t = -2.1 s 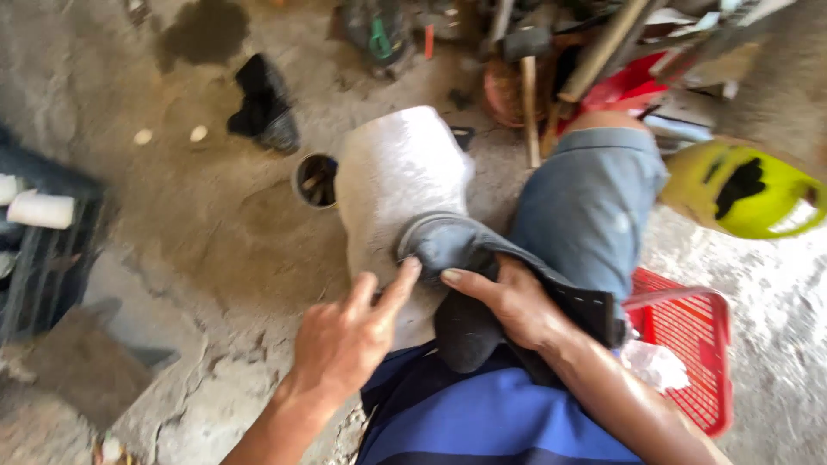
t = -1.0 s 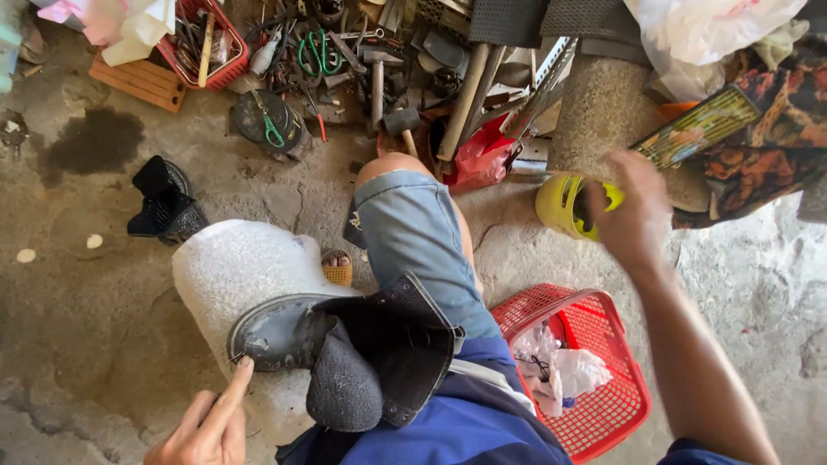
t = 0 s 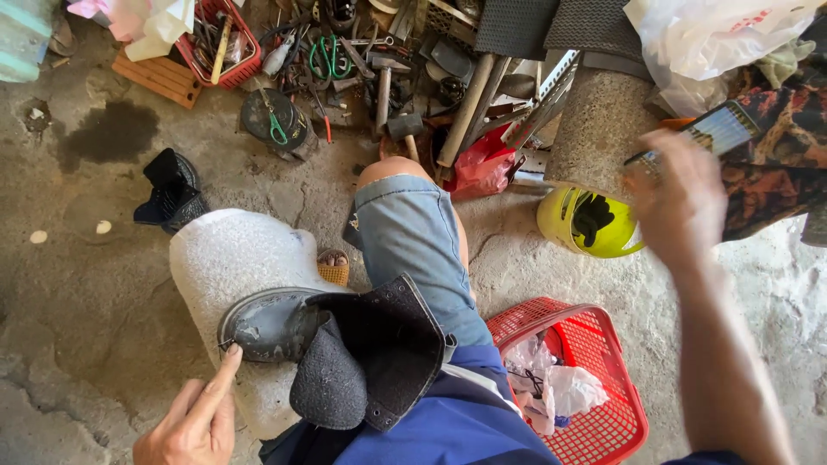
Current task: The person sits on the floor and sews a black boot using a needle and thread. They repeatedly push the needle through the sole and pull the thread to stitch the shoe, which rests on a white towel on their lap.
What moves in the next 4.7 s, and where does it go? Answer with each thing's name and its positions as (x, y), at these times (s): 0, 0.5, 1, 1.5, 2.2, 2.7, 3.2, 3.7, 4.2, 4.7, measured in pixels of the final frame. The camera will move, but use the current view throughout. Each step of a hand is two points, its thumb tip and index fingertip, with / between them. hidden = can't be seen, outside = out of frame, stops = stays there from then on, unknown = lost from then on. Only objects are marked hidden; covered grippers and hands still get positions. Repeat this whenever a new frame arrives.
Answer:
black leather boot: (341, 344) (332, 344) (345, 333) (353, 334) (341, 342) (355, 336) (333, 341) (330, 333) (348, 336) (356, 314)
wooden-handled stitching awl: hidden hidden (242, 350) (237, 356) (237, 352) (236, 353) (240, 346) (241, 346) (262, 335) (250, 329)
thin dark thread: hidden hidden hidden hidden hidden (246, 334) hidden hidden hidden (275, 308)
left hand: (211, 382)/(234, 344) (217, 375)/(239, 338) (237, 379)/(238, 336) (235, 378)/(236, 342) (226, 379)/(235, 344) (231, 374)/(235, 348) (224, 363)/(240, 346) (242, 354)/(238, 356) (260, 347)/(260, 337) (274, 331)/(234, 333)
right hand: (631, 164)/(644, 140) (382, 348)/(380, 324) (387, 342)/(376, 308) (385, 354)/(383, 328) (374, 443)/(390, 454) (367, 326)/(345, 325) (334, 342)/(344, 342) (331, 344)/(343, 350) (359, 339)/(363, 350) (364, 299)/(361, 312)

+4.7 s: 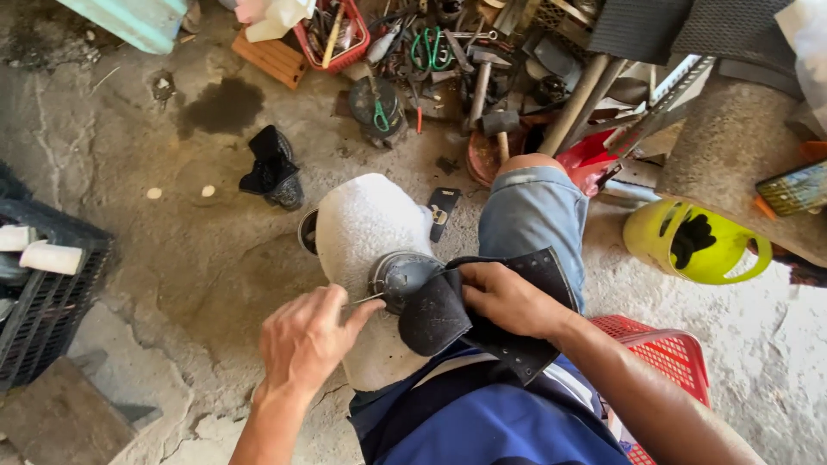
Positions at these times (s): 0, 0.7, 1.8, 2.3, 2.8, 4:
black leather boot: (452, 304) (458, 308) (491, 301) (455, 313) (466, 312) (474, 311)
wooden-handled stitching awl: (355, 302) (328, 328) (332, 353) (318, 386) (313, 345) (179, 400)
thin dark thread: (379, 287) (358, 295) (352, 310) (353, 322) (348, 313) (304, 330)
left hand: (378, 308)/(339, 304) (359, 326)/(336, 287) (353, 343)/(355, 365) (354, 374)/(341, 388) (328, 324)/(318, 317) (183, 381)/(207, 386)
right hand: (461, 291)/(457, 303) (494, 333)/(477, 309) (388, 315)/(380, 260) (462, 296)/(456, 280) (508, 321)/(541, 346) (555, 327)/(566, 326)

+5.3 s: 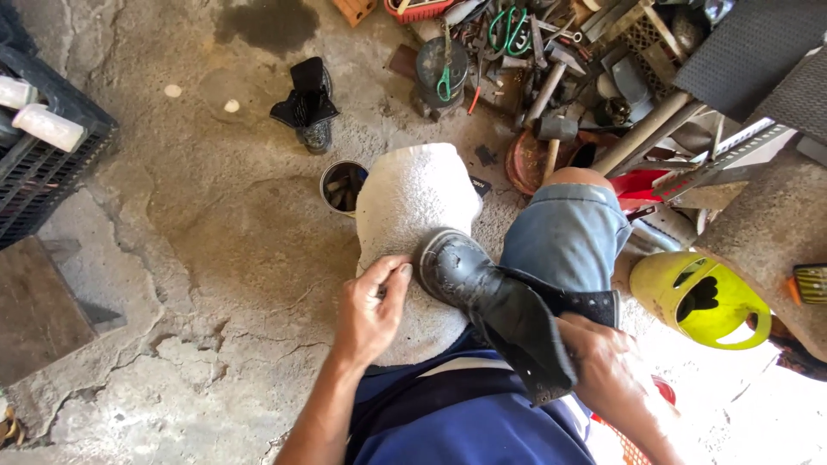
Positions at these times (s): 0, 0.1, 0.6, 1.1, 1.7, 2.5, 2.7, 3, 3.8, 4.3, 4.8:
black leather boot: (507, 304) (505, 304) (495, 317) (501, 394) (492, 392) (515, 290) (519, 291) (522, 294) (515, 285) (506, 289) (500, 285)
wooden-handled stitching awl: (381, 292) (378, 293) (392, 315) (374, 398) (365, 397) (420, 232) (456, 221) (484, 227) (460, 236) (475, 227) hidden
thin dark thread: (411, 262) (411, 262) hidden hidden hidden hidden hidden (433, 210) stops
left hand: (401, 274)/(412, 266) (408, 279)/(423, 272) (428, 300)/(423, 303) (414, 380)/(404, 386) (405, 381)/(397, 384) (450, 233)/(438, 206) (444, 241)/(454, 211) (452, 246)/(486, 222) (435, 254)/(466, 236) (439, 245)/(475, 228) (451, 239)/(478, 227)
right hand: (550, 349)/(535, 322) (539, 336)/(527, 325) (506, 280)/(480, 280) (497, 379)/(480, 374) (481, 378)/(465, 366) (522, 258)/(506, 260) (526, 260)/(510, 262) (530, 264)/(513, 263) (518, 258)/(513, 261) (507, 270)/(492, 268) (504, 273)/(490, 273)

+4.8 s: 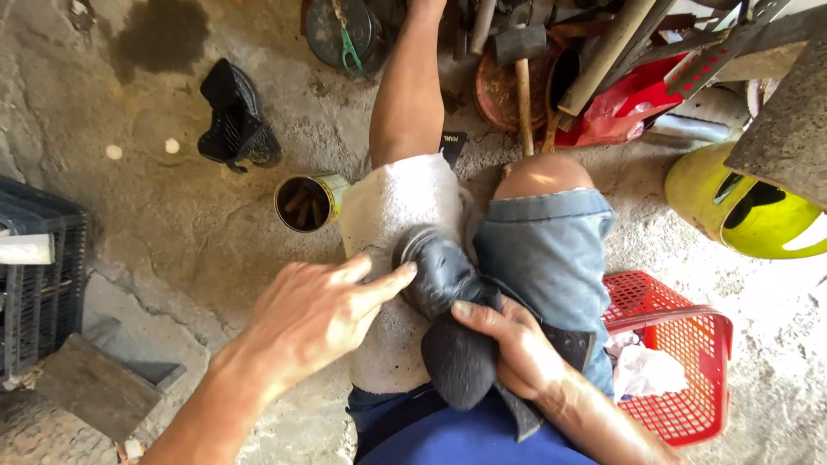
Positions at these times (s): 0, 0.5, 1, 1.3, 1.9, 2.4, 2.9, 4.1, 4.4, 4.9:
black leather boot: (465, 310) (462, 370) (449, 400) (430, 417) (449, 356) (441, 328) (440, 325) (441, 338) (450, 358) (449, 346)
wooden-handled stitching awl: hidden hidden hidden (377, 302) (357, 314) (353, 299) (358, 297) (349, 290) (363, 288) (328, 288)
thin dark thread: (372, 249) (372, 249) (372, 249) (372, 249) (372, 249) (372, 249) (372, 249) (372, 249) (364, 254) (357, 261)
left hand: (380, 299)/(414, 266) (340, 333)/(370, 300) (349, 337)/(377, 300) (349, 338)/(377, 299) (349, 334)/(358, 309) (342, 309)/(355, 298) (350, 295)/(332, 311) (376, 299)/(329, 280) (387, 289)/(366, 285) (368, 299)/(318, 291)
right hand: (457, 310)/(448, 303) (608, 420)/(579, 391) (513, 366)/(507, 344) (500, 409)/(501, 387) (486, 355)/(489, 368) (446, 333)/(462, 344) (452, 324)/(466, 338) (452, 338)/(440, 327) (457, 357)/(454, 351) (461, 343)/(446, 327)

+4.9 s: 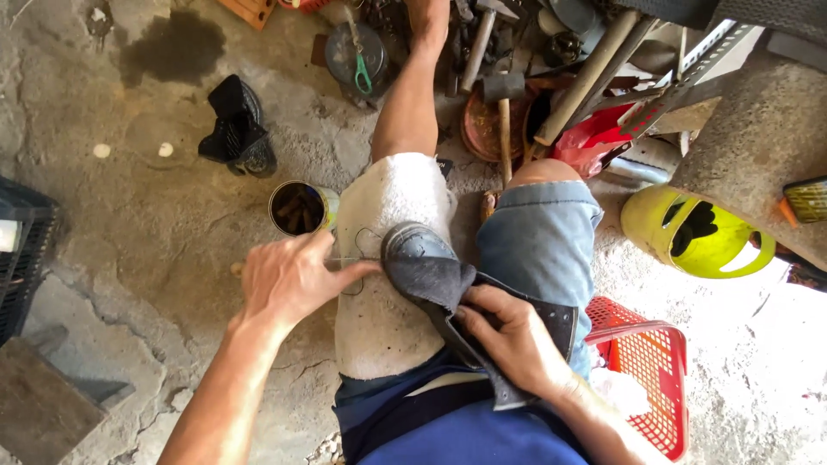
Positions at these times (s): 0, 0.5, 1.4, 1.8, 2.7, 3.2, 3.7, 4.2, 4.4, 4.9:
black leather boot: (455, 294) (470, 295) (461, 297) (457, 298) (491, 289) (466, 294) (463, 282) (484, 297) stops
wooden-handled stitching awl: (333, 261) (355, 287) (291, 257) (257, 236) (353, 263) (368, 238) (391, 238) (408, 237) (378, 251) (285, 293)
thin dark thread: (362, 239) (385, 231) (370, 245) (358, 243) (401, 233) (408, 213) (393, 234) (413, 227) (403, 207) (377, 243)
left hand: (372, 271)/(320, 267) (399, 298)/(389, 275) (318, 225)/(322, 225) (249, 195)/(251, 199) (368, 234)/(369, 215) (399, 217)/(386, 226) (373, 254)/(370, 247) (408, 229)/(405, 187) (407, 235)/(408, 224) (326, 279)/(331, 273)
right hand: (458, 311)/(443, 299) (481, 315)/(489, 321) (469, 309)/(471, 311) (487, 311)/(477, 319) (635, 331)/(617, 326) (423, 263)/(448, 187) (467, 251)/(481, 202) (524, 306)/(524, 286) (526, 293)/(535, 300) (591, 302)/(591, 296)

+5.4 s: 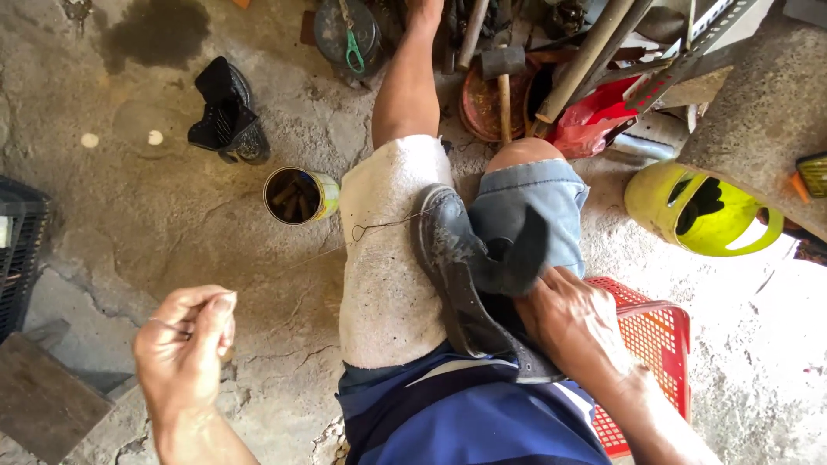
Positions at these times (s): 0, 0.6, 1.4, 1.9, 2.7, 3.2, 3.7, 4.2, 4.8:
black leather boot: (481, 287) (488, 284) (483, 280) (479, 287) (478, 286) (463, 278) (472, 282) (472, 283) (473, 294)
wooden-handled stitching awl: (191, 336) hidden hidden (379, 244) hidden hidden (355, 258) (378, 255) (413, 227)
thin dark thread: (375, 227) (377, 225) (407, 213) (346, 223) (354, 230) (355, 233) (387, 223) (376, 210) (376, 210)
left hand: (224, 307)/(230, 300) (306, 254)/(299, 228) (402, 220)/(412, 214) (399, 223)/(410, 208) (403, 222)/(414, 210) (406, 244)/(409, 218) (376, 257)/(360, 226) (379, 271)/(381, 233) (390, 254)/(414, 223)
right hand: (519, 293)/(534, 296) (642, 309)/(647, 288) (565, 346)/(559, 355) (499, 311)/(493, 287) (501, 327)/(491, 315) (498, 258)/(476, 261) (512, 290)/(474, 250) (463, 248)/(445, 253) (456, 257)/(451, 269)

